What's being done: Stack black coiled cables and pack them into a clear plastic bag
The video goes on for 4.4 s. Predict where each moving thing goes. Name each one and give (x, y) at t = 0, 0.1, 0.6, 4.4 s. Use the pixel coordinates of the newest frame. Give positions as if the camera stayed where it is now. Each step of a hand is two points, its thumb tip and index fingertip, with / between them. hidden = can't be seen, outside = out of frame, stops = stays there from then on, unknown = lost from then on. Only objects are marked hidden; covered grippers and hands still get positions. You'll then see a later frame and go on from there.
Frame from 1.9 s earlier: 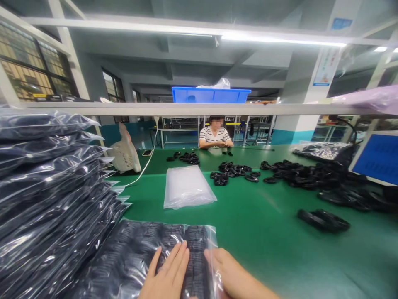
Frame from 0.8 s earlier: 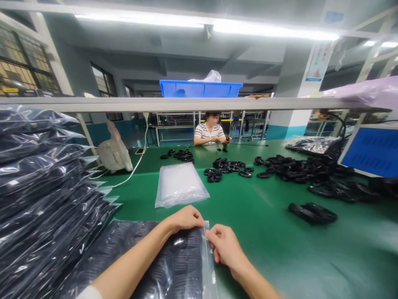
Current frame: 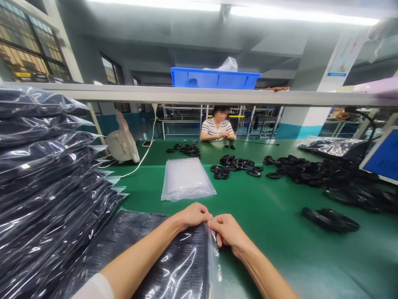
clear zip bag filled with black coiled cables: (148, 259) (149, 259) (151, 254) (205, 218)
left hand: (212, 219)/(209, 223) (212, 219)/(209, 223) (212, 219)/(211, 222) (218, 212)/(209, 215)

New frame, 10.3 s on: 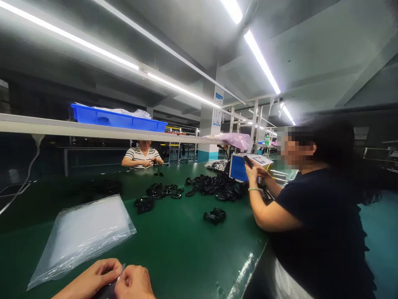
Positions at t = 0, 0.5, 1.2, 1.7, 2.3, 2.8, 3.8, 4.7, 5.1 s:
clear zip bag filled with black coiled cables: (109, 292) outside outside outside outside outside outside outside outside
left hand: (126, 273)/(115, 283) (121, 283)/(116, 290) (123, 281)/(117, 288) (126, 277)/(116, 291) outside/(112, 293) outside/(115, 292) (118, 285)/(115, 288) stops

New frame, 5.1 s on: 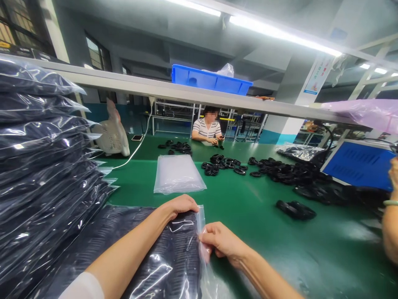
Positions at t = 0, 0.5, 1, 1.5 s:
right hand: (200, 238)/(204, 245) (201, 244)/(204, 250) (201, 250)/(204, 255) (202, 255)/(206, 262)

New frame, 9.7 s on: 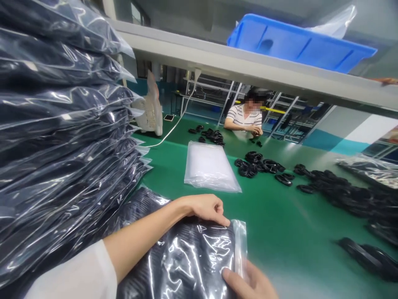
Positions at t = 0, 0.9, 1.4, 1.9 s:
clear zip bag filled with black coiled cables: (174, 253) (166, 251) stops
left hand: (231, 227)/(218, 220) (237, 229)/(229, 225) (242, 216)/(227, 226) (242, 216)/(227, 219)

